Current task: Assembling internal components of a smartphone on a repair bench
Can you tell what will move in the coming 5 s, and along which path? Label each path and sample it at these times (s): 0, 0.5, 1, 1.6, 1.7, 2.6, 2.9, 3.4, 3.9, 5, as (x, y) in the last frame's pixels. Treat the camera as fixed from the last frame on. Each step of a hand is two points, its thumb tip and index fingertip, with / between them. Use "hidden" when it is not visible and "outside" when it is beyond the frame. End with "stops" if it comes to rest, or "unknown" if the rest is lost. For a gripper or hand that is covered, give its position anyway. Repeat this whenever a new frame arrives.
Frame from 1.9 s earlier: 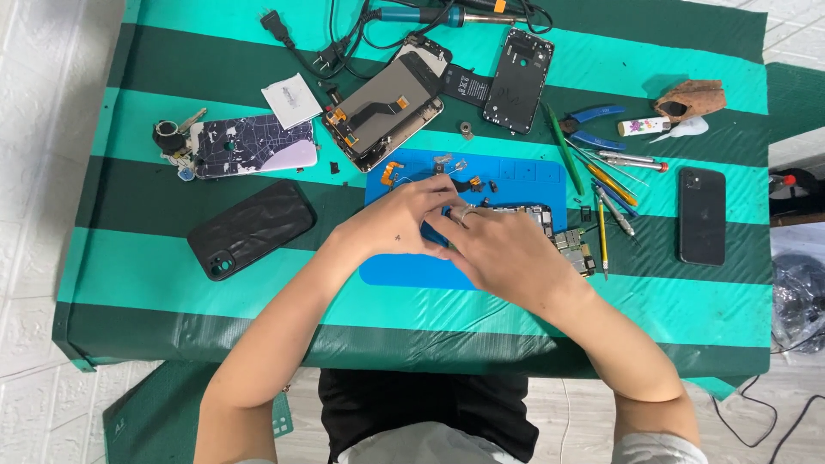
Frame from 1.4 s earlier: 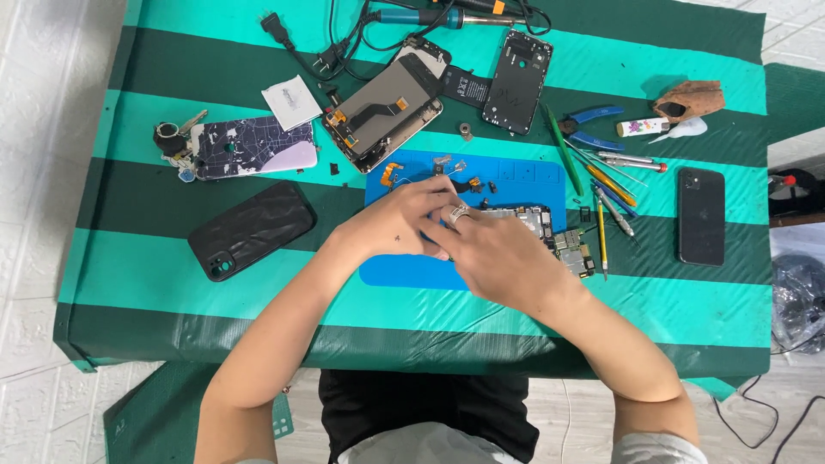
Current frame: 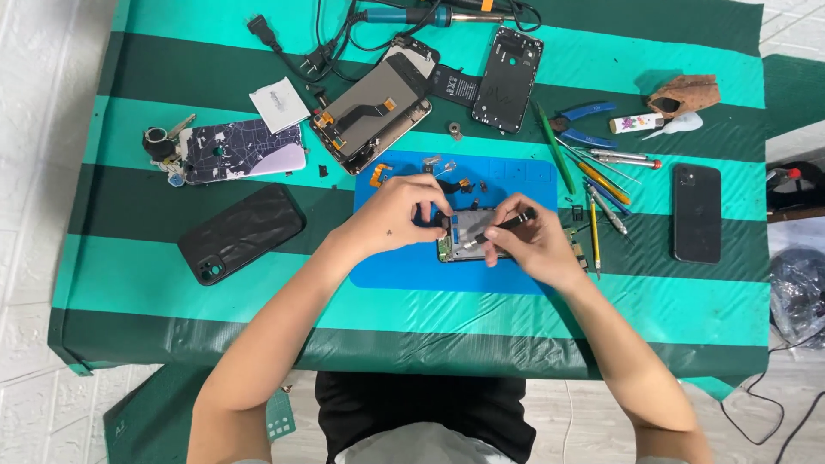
black precision screwdriver: (507, 226) (496, 230) (498, 231) (512, 223) (536, 214) (561, 193) (553, 200) (558, 204) (518, 235) hidden
left hand: (443, 229)/(445, 219) (442, 231)/(446, 217) (443, 229)/(447, 217) (443, 227)/(447, 215) (442, 226)/(447, 215) (445, 217)/(450, 210) (445, 217)/(450, 210) (443, 220)/(448, 213) (438, 267)/(460, 218) (440, 233)/(458, 211)
right hand: (483, 236)/(491, 228) (475, 233)/(473, 231) (477, 233)/(472, 231) (487, 225)/(483, 223) (506, 215)/(505, 210) (552, 192)/(547, 179) (548, 195)/(527, 172) (551, 208)/(537, 177) (490, 241)/(503, 231) (451, 258)/(460, 231)

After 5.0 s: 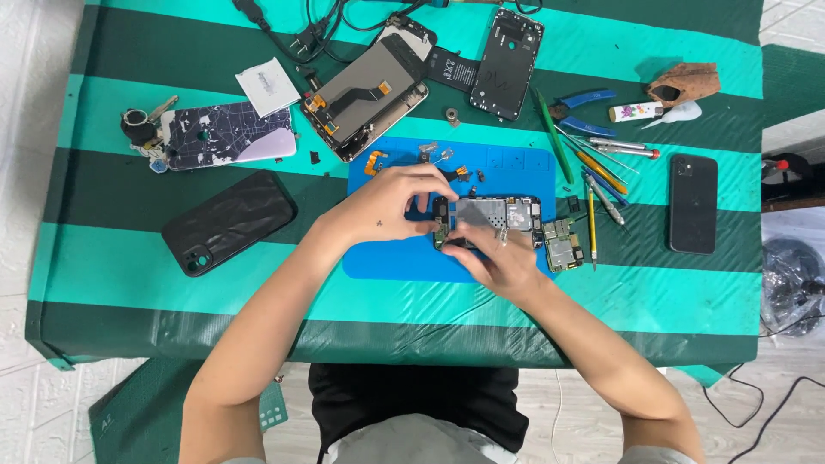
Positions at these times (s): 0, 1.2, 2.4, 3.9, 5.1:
black precision screwdriver: hidden hidden hidden (481, 227) (573, 168)
right hand: (448, 249)/(457, 221) (432, 258)/(429, 233) (431, 265)/(436, 246) (455, 227)/(460, 201) (547, 166)/(577, 164)

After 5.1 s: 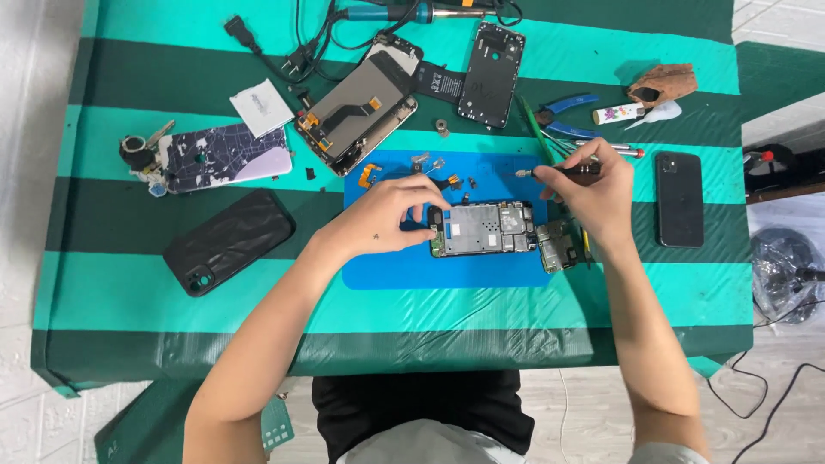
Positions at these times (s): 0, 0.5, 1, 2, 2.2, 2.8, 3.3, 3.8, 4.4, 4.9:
black precision screwdriver: (562, 171) (562, 177) (549, 189) (544, 197) (553, 199) (521, 230) (522, 230) (523, 229) (525, 229) (550, 203)
small sub-board with black speaker: (437, 233) (438, 231) (440, 230) (438, 230) (440, 232) (438, 235) (436, 236) (434, 234) (422, 231) (405, 229)
left hand: (430, 233)/(445, 213) (433, 231)/(444, 212) (433, 227)/(445, 210) (433, 231)/(445, 212) (435, 256)/(448, 216) (440, 258)/(443, 238) (438, 255)/(438, 237) (436, 254)/(438, 235) (430, 241)/(419, 230) (418, 240)/(409, 236)
right hand: (536, 171)/(565, 167) (542, 175)/(567, 176) (539, 190)/(533, 177) (535, 196)/(517, 175) (543, 201)/(523, 178) (512, 222)/(491, 206) (509, 225)/(491, 208) (511, 223)/(491, 207) (511, 223)/(494, 208) (536, 199)/(529, 174)

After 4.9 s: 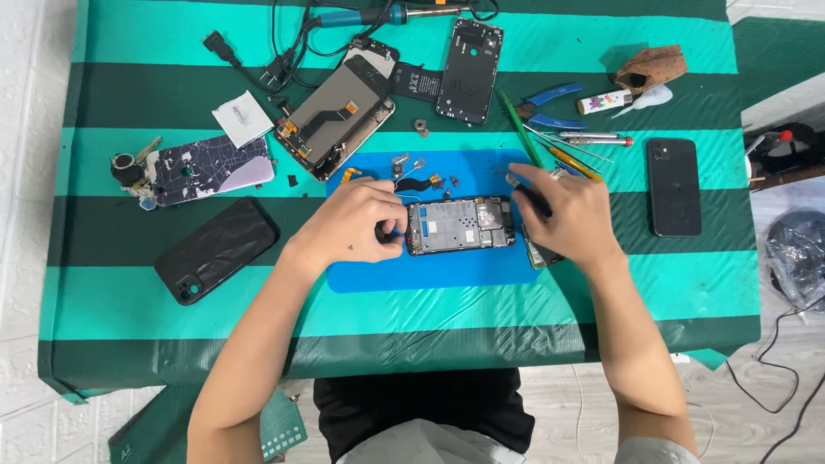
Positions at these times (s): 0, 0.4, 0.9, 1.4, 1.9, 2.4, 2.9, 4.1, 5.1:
black precision screwdriver: (532, 197) (542, 192) (590, 167) (577, 192) (577, 204) hidden hidden hidden hidden
green phone motherboard: (540, 250) (540, 250) (540, 250) (540, 250) (540, 250) (540, 240) (541, 222) (471, 199) (485, 196)
small sub-board with black speaker: (384, 231) hidden hidden hidden hidden hidden hidden (369, 238) (369, 238)
left hand: (398, 240)/(388, 237) (432, 256)/(437, 204) (426, 267)/(439, 215) (422, 266)/(440, 215) (423, 264)/(437, 216) (427, 266)/(443, 214) (453, 251)/(463, 204) (455, 218)/(460, 210) (453, 228)/(455, 188)
right hand: (518, 194)/(510, 169) (529, 190)/(523, 177) (575, 163)/(577, 150) (572, 203)/(568, 180) (564, 222)/(561, 199) (554, 260)/(545, 211) (543, 211)/(539, 193) (502, 204)/(491, 190) (499, 214)/(506, 182)

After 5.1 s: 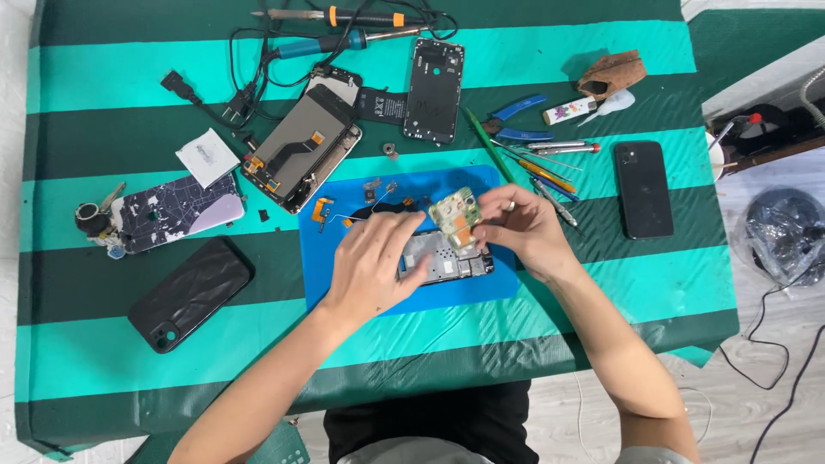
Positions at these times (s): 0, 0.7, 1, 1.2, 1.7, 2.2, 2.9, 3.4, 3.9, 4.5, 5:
open phone chassis with silver plate: (442, 259) (438, 257) (432, 252) (435, 248) (437, 247) (438, 260) (440, 266) (439, 264) (448, 254) (443, 287) (432, 274)
green phone motherboard: (459, 219) (483, 194) (488, 214) (486, 225) (471, 211) (447, 230) (451, 232) (442, 225) (455, 216) (464, 254) (457, 260)
left hand: (429, 257)/(426, 219) (432, 290)/(429, 226) (442, 269)/(430, 239) (432, 257)/(425, 247) (433, 262)/(417, 205) (425, 252)/(424, 220) (425, 251)/(429, 223) (430, 231)/(437, 210) (447, 230)/(446, 198) (450, 265)/(450, 237) (467, 290)/(458, 232)
right hand: (475, 236)/(479, 204) (500, 211)/(509, 180) (508, 225)/(518, 219) (512, 240)/(498, 257) (495, 212)/(508, 204) (474, 232)/(483, 202) (472, 230)/(474, 209) (467, 218)/(465, 192) (469, 237)/(461, 193) (501, 183)/(502, 186) (518, 166)/(517, 172)

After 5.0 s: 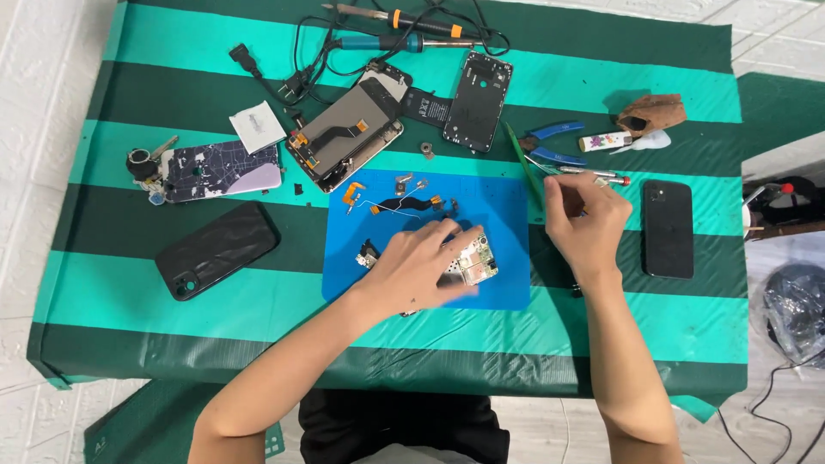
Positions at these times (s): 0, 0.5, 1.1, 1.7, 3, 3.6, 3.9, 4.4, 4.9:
tiny black camera module: (454, 204) (454, 204) (454, 204) (454, 204) hidden (459, 223) (459, 222) (462, 226) (478, 226)
left hand: (479, 288)/(480, 232) (463, 287)/(500, 236) (462, 282)/(492, 228) (438, 229)/(448, 200) (433, 223)/(446, 220) (453, 221)/(455, 223) (452, 221)/(456, 224) (456, 226)/(461, 230) (466, 247)/(469, 221)
right hand: (548, 179)/(546, 184) (559, 182)/(562, 186) (557, 242)/(564, 236) (551, 208)/(555, 202) (469, 205)/(465, 202) (461, 231)/(463, 211) (463, 229)/(470, 218) (463, 231)/(474, 232) (478, 234)/(480, 215)

